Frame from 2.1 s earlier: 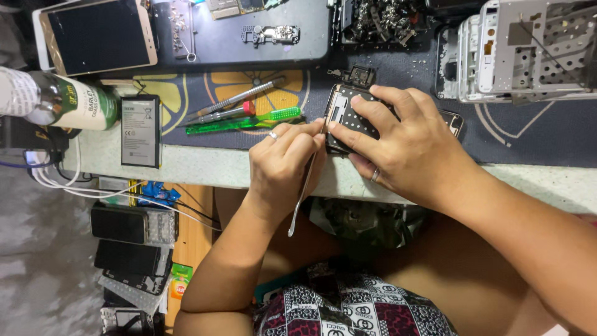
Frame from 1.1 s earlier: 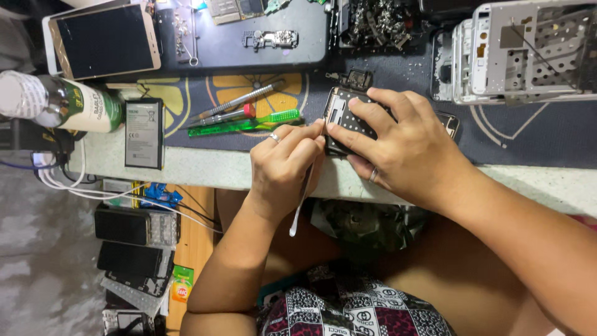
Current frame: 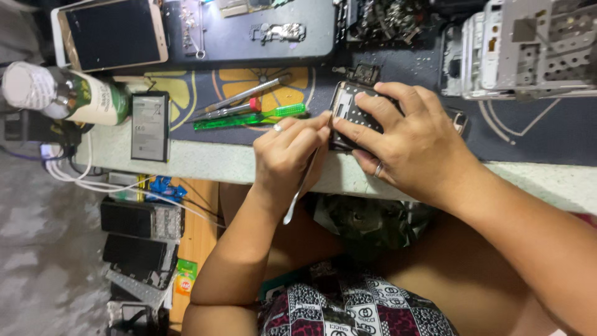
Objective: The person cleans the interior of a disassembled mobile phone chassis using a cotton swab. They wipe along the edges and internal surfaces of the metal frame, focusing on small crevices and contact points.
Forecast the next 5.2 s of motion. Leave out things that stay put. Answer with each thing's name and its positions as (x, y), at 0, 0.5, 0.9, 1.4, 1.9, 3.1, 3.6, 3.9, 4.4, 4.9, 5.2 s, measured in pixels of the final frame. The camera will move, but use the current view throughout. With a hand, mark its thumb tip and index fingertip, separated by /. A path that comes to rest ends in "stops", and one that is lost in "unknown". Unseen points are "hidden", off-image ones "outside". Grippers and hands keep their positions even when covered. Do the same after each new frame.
thin metal pry tool: (309, 169) (308, 174) (309, 173) (306, 175) (305, 189) (305, 179) (307, 182) (313, 182) (318, 187) stops
left hand: (324, 130)/(318, 139) (326, 134)/(320, 142) (326, 134)/(321, 142) (327, 139)/(319, 142) (322, 153)/(323, 148) (325, 141)/(320, 147) (326, 142)/(321, 149) (328, 141)/(323, 150) (328, 144)/(323, 152) (330, 140)/(326, 148) (331, 143)/(331, 143)

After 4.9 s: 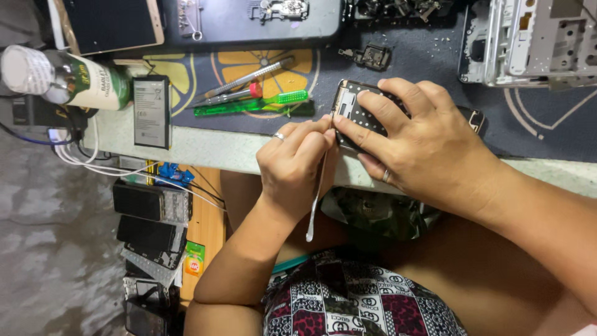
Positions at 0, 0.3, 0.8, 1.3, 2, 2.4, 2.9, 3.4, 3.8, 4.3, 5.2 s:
thin metal pry tool: (322, 177) (318, 181) (316, 176) (308, 171) (253, 163) (245, 129) (258, 148) (307, 178) (310, 176) stops
left hand: (330, 133)/(325, 141) (331, 135)/(331, 136) (330, 134)/(327, 136) (335, 129)/(326, 134) (255, 171)/(250, 160) (292, 108)/(277, 118) (302, 127)/(297, 118) (320, 149)/(324, 133) (326, 143)/(322, 130) stops

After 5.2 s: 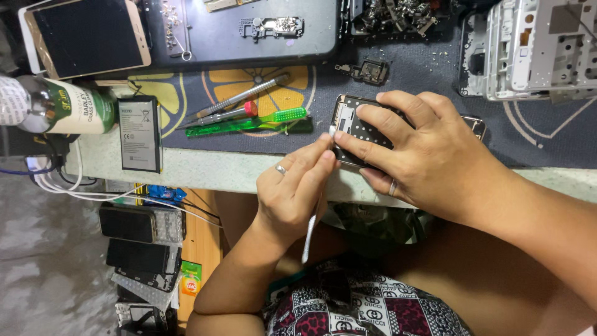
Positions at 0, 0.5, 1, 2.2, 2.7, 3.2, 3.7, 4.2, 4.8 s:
thin metal pry tool: (317, 197) (317, 191) (304, 189) (317, 186) stops
left hand: (329, 159)/(328, 150) (328, 154)/(327, 145) (322, 154)/(323, 148) (327, 147)/(329, 143) (329, 141)/(329, 144) (326, 153)/(329, 147) (327, 152)/(330, 151) (330, 148)/(329, 149) (328, 148)/(328, 150)

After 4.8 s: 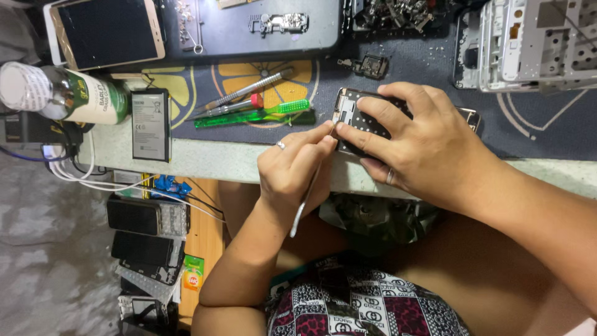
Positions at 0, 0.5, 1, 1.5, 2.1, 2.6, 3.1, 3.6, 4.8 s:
thin metal pry tool: (313, 178) (308, 177) (316, 171) (315, 175) (313, 177) (319, 162) (312, 169) (315, 169) (320, 172)
left hand: (327, 139)/(326, 141) (330, 136)/(325, 141) (329, 130)/(328, 134) (330, 133)/(327, 136) (331, 134)/(327, 140) (332, 123)/(330, 128) (332, 129)/(330, 131) stops

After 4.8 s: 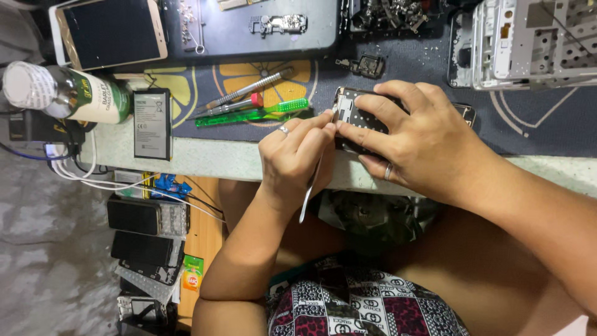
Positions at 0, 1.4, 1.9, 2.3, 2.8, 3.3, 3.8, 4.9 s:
thin metal pry tool: (317, 167) (318, 166) (312, 182) (321, 170) (320, 165) (315, 169) (306, 167) (317, 167)
left hand: (329, 126)/(328, 130) (331, 123)/(328, 128) (329, 140)/(324, 144) (332, 125)/(327, 134) (334, 125)/(327, 131) (332, 131)/(325, 135) (331, 127)/(325, 129) (332, 130)/(326, 131)

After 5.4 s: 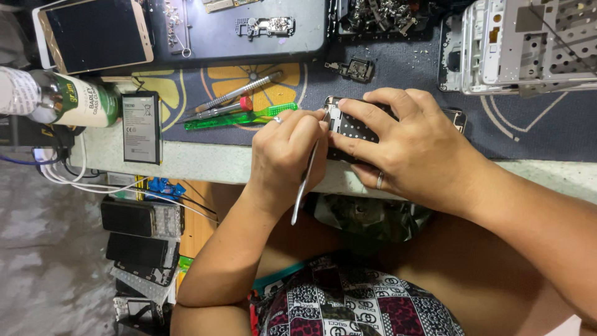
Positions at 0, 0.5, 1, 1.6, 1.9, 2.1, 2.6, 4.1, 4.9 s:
thin metal pry tool: (310, 167) (304, 163) (310, 175) (308, 172) (302, 170) (305, 167) (309, 168) (296, 166) (298, 165)

